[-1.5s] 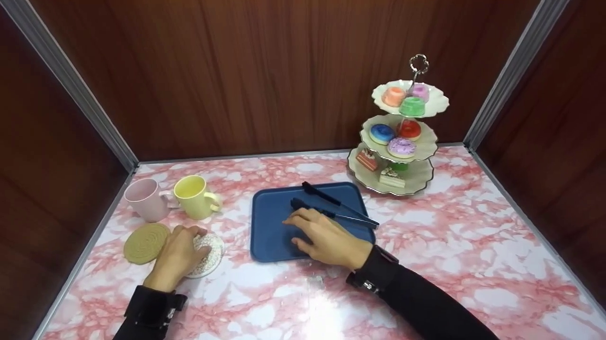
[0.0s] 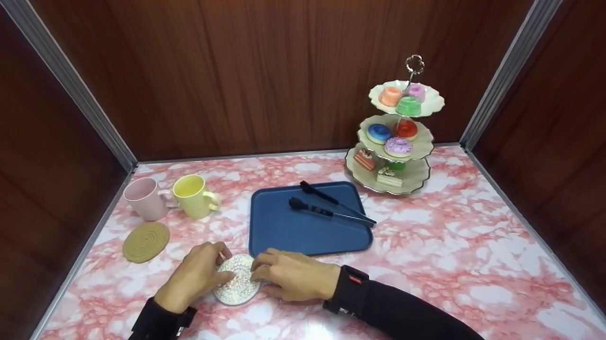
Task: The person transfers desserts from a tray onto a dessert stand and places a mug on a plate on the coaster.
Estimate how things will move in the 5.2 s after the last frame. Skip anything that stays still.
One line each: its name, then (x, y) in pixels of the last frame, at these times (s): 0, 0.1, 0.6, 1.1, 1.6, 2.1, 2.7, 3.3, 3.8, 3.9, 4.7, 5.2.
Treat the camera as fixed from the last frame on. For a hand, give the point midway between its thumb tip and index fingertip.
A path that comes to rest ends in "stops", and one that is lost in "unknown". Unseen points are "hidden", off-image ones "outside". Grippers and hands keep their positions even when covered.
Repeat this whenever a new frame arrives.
white speckled woven coaster: (237, 280) (237, 280) (251, 287) (270, 286) (288, 285) (303, 283) (320, 280) (341, 278) (361, 275) (364, 274) (390, 263) (404, 244)
left hand: (236, 264) (237, 265) (249, 272) (268, 276) (285, 278) (299, 277) (317, 279) (338, 282) (355, 285) (360, 286) (383, 282) (387, 278)
right hand: (263, 283) (263, 284) (273, 287) (288, 283) (303, 280) (317, 277) (334, 275) (351, 273) (366, 263) (368, 262) (390, 253) (407, 234)

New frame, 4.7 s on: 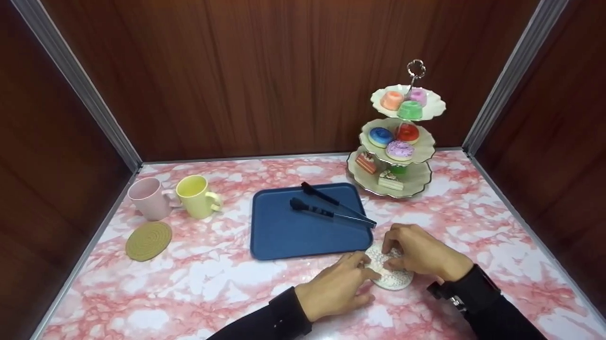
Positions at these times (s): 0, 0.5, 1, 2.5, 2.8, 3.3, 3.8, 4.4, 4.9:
white speckled woven coaster: (389, 265) (404, 246) (417, 231) (433, 219) stops
left hand: (382, 284) (387, 280) (385, 275) (335, 247) (313, 236) (286, 218) (257, 204) (224, 191) (203, 189)
right hand: (390, 256) (408, 237) (420, 223) (440, 211) (441, 212) (438, 208) (420, 199) (399, 199) (382, 200)

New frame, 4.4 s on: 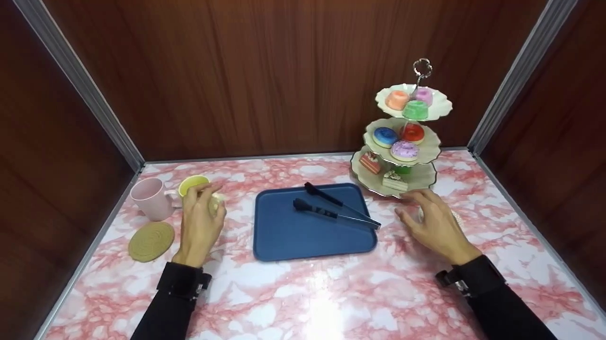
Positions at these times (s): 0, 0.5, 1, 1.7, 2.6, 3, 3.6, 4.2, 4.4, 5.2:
yellow mug: (198, 195) (198, 195) (198, 196) (198, 196) (202, 199) (204, 201) (208, 198) (224, 197) (231, 198) (257, 207)
left hand: (227, 192) (206, 189) (199, 189) (201, 189) (206, 193) (208, 194) (213, 191) (229, 188) (237, 189) (263, 199)
right hand: (404, 201) (387, 201) (369, 201) (347, 201) (315, 201) (304, 203) (286, 205) (271, 201) (268, 199) (283, 209)

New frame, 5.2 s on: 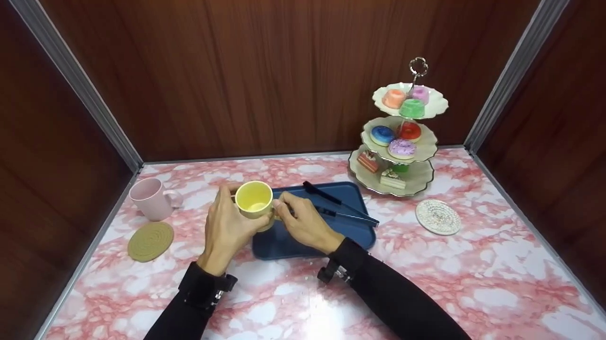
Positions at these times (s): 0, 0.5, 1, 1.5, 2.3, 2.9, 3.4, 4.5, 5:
yellow mug: (256, 205) (266, 208) (278, 213) (290, 214) (313, 209) (339, 201) (363, 196) (408, 195) (423, 196)
left hand: (262, 197) (271, 201) (283, 205) (290, 207) (295, 209) (286, 208) (277, 207) (242, 208) (219, 209)
right hand: (282, 207) (294, 210) (307, 215) (319, 215) (343, 211) (368, 203) (393, 202) (433, 200) (452, 205)

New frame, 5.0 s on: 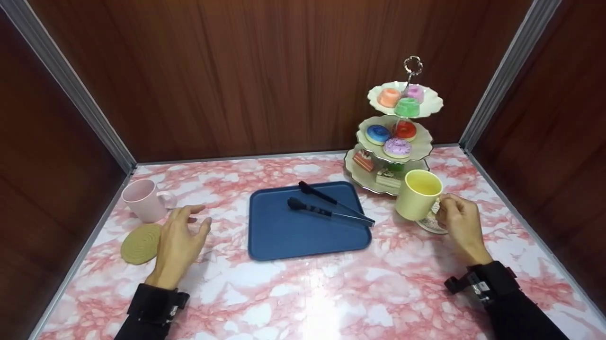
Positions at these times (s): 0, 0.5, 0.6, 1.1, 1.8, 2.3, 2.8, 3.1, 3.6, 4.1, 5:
yellow mug: (419, 195) (433, 197) (436, 197) (439, 200) stops
olive-brown woven coaster: (143, 244) (143, 244) (143, 244) (146, 243) (145, 243) (149, 244) (165, 249) (182, 255) (209, 267) (233, 280) (286, 295)
left hand: (213, 210) (181, 214) (175, 216) (165, 224) (165, 234) (167, 236) (179, 241) (194, 246) (219, 261) (244, 277) (297, 293)
right hand: (448, 204) (460, 205) (463, 205) (466, 207) (465, 204) (473, 194) (466, 185) (454, 185) (431, 192) (407, 202) (357, 238)

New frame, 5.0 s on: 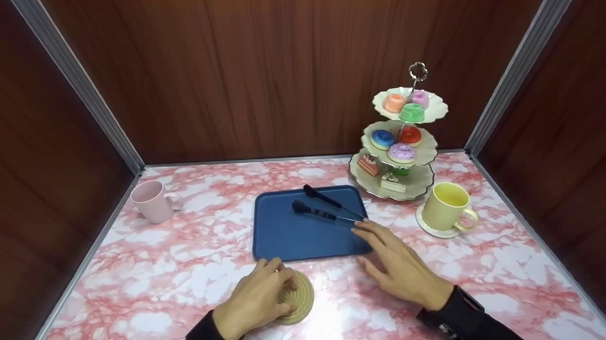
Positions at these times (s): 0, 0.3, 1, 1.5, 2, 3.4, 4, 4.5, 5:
olive-brown woven coaster: (290, 297) (302, 293) (310, 292) (320, 287) (333, 286) (373, 279) (387, 271) (396, 259) (398, 243)
left hand: (301, 296) (313, 292) (318, 291) (328, 289) (334, 290) (364, 290) (362, 286) (353, 276) (337, 264)
right hand: (361, 242) (352, 258) (343, 291) (344, 292) (352, 287) (380, 274) (394, 268) (402, 255) (405, 240)

